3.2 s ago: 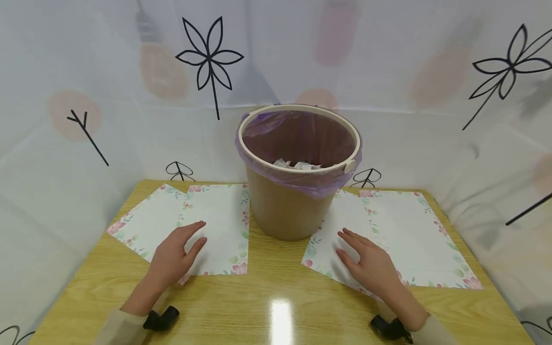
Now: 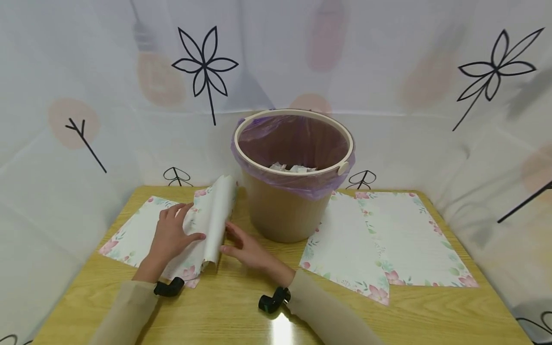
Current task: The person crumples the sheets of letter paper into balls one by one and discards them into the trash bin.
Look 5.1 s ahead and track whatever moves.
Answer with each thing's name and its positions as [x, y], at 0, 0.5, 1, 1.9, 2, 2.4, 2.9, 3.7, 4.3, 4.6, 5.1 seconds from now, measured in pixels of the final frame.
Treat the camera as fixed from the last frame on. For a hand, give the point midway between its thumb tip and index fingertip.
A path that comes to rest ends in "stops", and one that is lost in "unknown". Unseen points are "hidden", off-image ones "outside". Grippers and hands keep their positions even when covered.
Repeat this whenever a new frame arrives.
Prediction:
floral-bordered white letter paper: [216, 221] [215, 218] [220, 218] [227, 232] [229, 235] [229, 239] [234, 235] [236, 242] [237, 239] stops
left hand: [205, 221] [218, 218] [225, 217] [227, 226] [228, 226] [233, 227] [236, 234] [242, 232] [246, 236] [243, 233] [243, 230]
right hand: [230, 234] [227, 231] [230, 230] [230, 237] [232, 236] [240, 229] [243, 227] [247, 236] stops

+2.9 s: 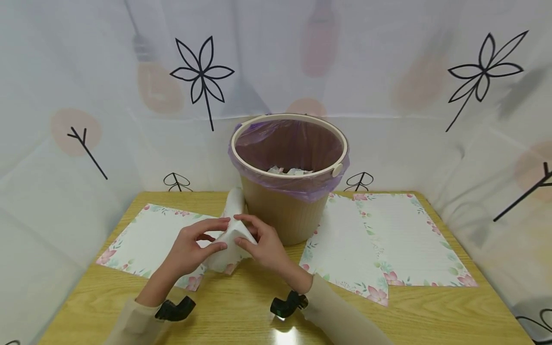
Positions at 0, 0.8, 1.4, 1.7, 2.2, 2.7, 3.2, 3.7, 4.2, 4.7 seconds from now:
floral-bordered white letter paper: [231, 237] [234, 243] [235, 241] [235, 239] [235, 238] [233, 240] [229, 236] [233, 234] [235, 229] [237, 220]
left hand: [234, 237] [241, 234] [244, 239] [241, 236] [241, 232] [241, 235] [245, 238] [243, 232] [241, 224] [241, 220]
right hand: [241, 230] [246, 238] [248, 239] [250, 238] [249, 236] [243, 241] [247, 238] [254, 237] [249, 238] [255, 234]

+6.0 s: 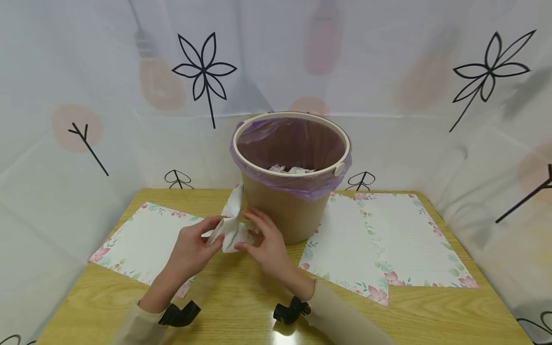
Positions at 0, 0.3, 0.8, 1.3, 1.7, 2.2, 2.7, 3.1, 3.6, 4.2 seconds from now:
floral-bordered white letter paper: [231, 226] [229, 220] [229, 228] [229, 232] [234, 231] [233, 243] [237, 250] [234, 253] [233, 245] [235, 241]
left hand: [233, 229] [232, 237] [236, 237] [237, 226] [238, 228] [236, 231] stops
right hand: [245, 231] [240, 231] [238, 234] [245, 235] [250, 236] [249, 245] [251, 248] [248, 249] [252, 244] [252, 241]

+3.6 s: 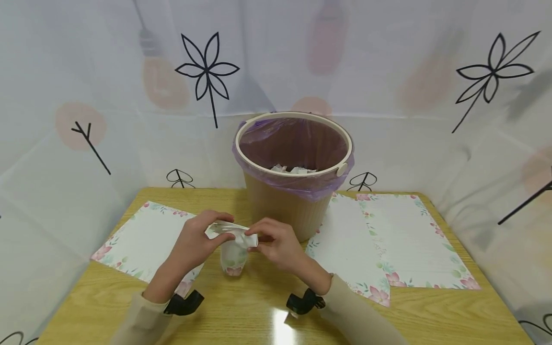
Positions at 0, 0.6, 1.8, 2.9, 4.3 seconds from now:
floral-bordered white letter paper: [235, 244] [237, 241] [251, 231] [253, 234] [249, 241]
left hand: [241, 231] [242, 233] [257, 236] [258, 244] [252, 234]
right hand: [254, 243] [254, 241] [257, 223] [257, 224] [259, 238]

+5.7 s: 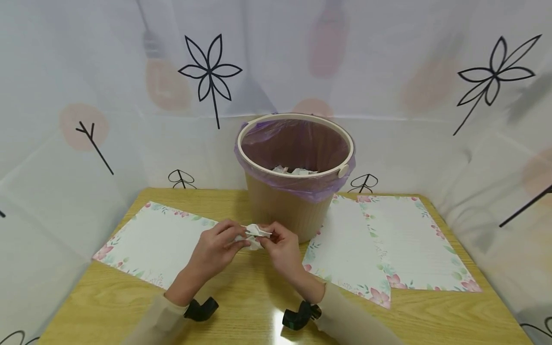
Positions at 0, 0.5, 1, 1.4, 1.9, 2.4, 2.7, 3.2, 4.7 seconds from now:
right hand: [265, 236] [261, 240] [264, 236] [268, 232] [275, 232] [272, 237] stops

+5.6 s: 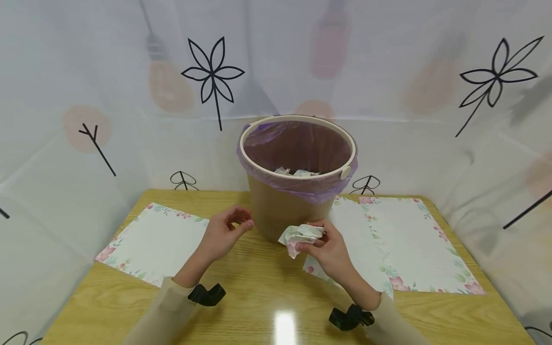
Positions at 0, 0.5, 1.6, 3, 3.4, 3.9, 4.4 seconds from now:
floral-bordered white letter paper: [300, 237] [333, 228] [382, 182] [316, 107] [293, 118] [295, 147] [291, 155]
left hand: [260, 219] [247, 176] [256, 157] stops
right hand: [310, 237] [344, 229] [390, 183] [325, 107] [303, 118] [303, 143] [300, 151]

